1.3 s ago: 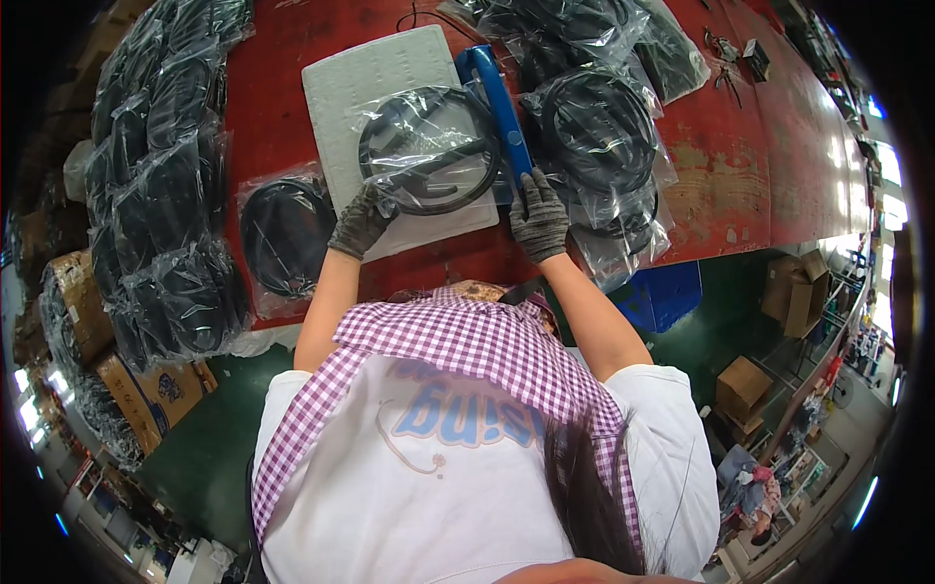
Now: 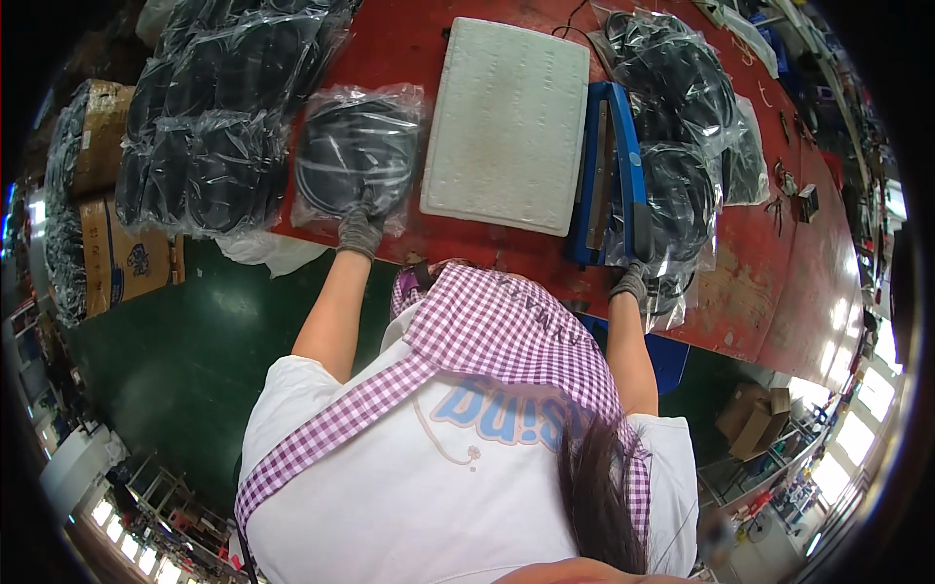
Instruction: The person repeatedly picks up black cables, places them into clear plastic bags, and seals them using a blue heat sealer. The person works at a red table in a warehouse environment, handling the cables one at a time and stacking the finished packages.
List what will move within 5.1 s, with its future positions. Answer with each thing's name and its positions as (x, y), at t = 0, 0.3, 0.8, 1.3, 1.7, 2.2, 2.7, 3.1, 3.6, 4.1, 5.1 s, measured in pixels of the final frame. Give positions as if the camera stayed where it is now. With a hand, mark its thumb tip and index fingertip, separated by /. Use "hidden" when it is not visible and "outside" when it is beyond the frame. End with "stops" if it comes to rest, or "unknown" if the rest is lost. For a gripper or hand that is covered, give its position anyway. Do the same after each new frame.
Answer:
black cable coil in clear bag: (673, 200) (673, 200) (670, 209) (683, 214) (680, 210) (736, 202) (563, 200) (554, 191) (531, 150) stops
blue heat sealer: (614, 175) (614, 175) (614, 175) (614, 175) (614, 175) (614, 175) (614, 175) (614, 175) (618, 165) (614, 153) (610, 169)
left hand: (367, 191)/(370, 187) (371, 203)/(375, 203) (339, 206)/(344, 206) (393, 205)/(396, 223) (442, 174)/(439, 190) (523, 165)/(518, 181) (474, 176)/(489, 174) (495, 164)/(496, 160) (487, 132)/(486, 128) (476, 177)/(458, 177) (497, 160)/(486, 159)
right hand: (631, 264)/(627, 273) (629, 263)/(621, 269) (653, 260)/(636, 258) (666, 267)/(653, 270) (640, 262)/(628, 262) (771, 179)/(748, 180) (642, 250)/(636, 260) (597, 263)/(592, 276) (611, 207)/(628, 189) (592, 230)/(605, 210) (601, 225)/(611, 205)

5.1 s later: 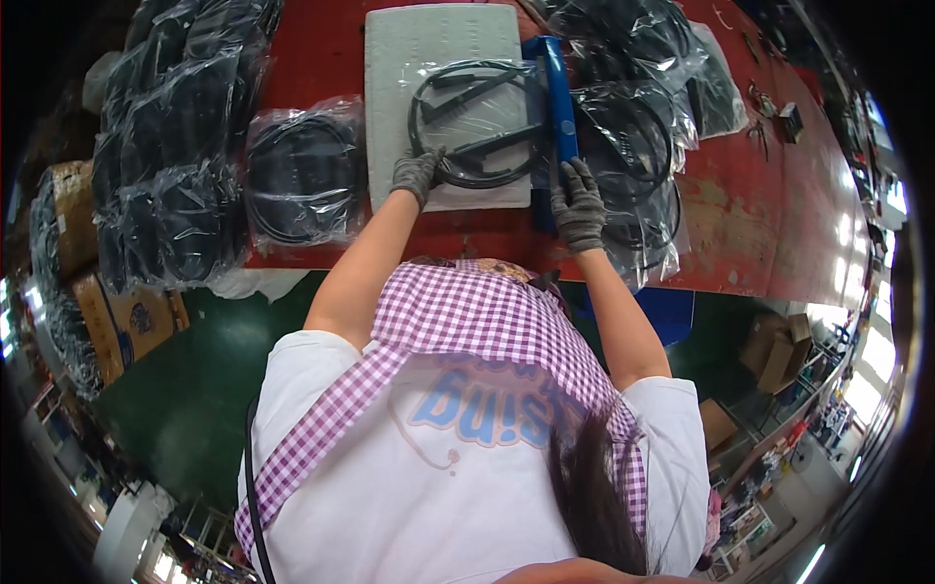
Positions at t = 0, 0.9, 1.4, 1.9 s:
black cable coil in clear bag: (475, 124) (287, 171) (293, 177) (293, 177)
black cable coil in clear bag: (622, 143) (622, 143) (710, 111) (483, 158)
left hand: (442, 145)/(433, 146) (239, 138)/(252, 117) (341, 122)/(340, 112) (407, 143)/(427, 134)
right hand: (563, 188)/(569, 164) (589, 215)/(583, 214) (764, 106)/(761, 81) (601, 223)/(600, 219)

